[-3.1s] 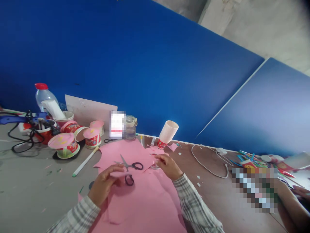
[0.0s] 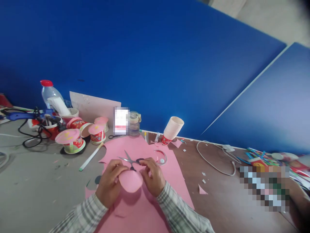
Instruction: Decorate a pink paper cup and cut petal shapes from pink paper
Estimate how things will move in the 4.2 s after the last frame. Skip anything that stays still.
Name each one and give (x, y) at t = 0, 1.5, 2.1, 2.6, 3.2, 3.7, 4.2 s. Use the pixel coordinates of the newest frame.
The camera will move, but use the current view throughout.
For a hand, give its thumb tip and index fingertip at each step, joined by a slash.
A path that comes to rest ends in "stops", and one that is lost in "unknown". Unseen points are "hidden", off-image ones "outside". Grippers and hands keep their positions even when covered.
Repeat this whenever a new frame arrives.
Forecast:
pink paper circle: (131, 181) (132, 170) (132, 170) (131, 172) (131, 172) (135, 183) (132, 186)
small white cap-like piece: (162, 161) (163, 159) (145, 167) (139, 170) (142, 168) (145, 168) (141, 193)
left hand: (124, 174)/(129, 170) (125, 172)/(125, 163) (125, 171)/(128, 160) (124, 174)/(131, 167) (122, 173)/(130, 163) (126, 173)/(133, 170) (128, 176)/(136, 170)
right hand: (142, 170)/(138, 164) (163, 152)/(165, 156) (148, 165)/(143, 164) (141, 171)/(138, 167) (143, 167)/(140, 165) (145, 167)/(142, 166) (143, 194)/(136, 196)

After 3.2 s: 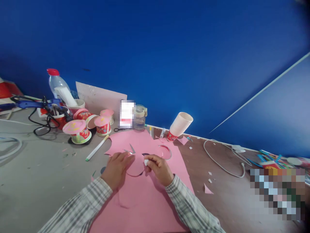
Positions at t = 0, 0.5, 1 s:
pink paper circle: (135, 166) (139, 177) (136, 179)
small white cap-like piece: (146, 162) (150, 163) (145, 188)
left hand: (126, 165)/(135, 156) (130, 167)/(137, 163) (132, 169)/(140, 163)
right hand: (147, 161)/(145, 159) (149, 162)/(146, 161) (146, 188)/(139, 189)

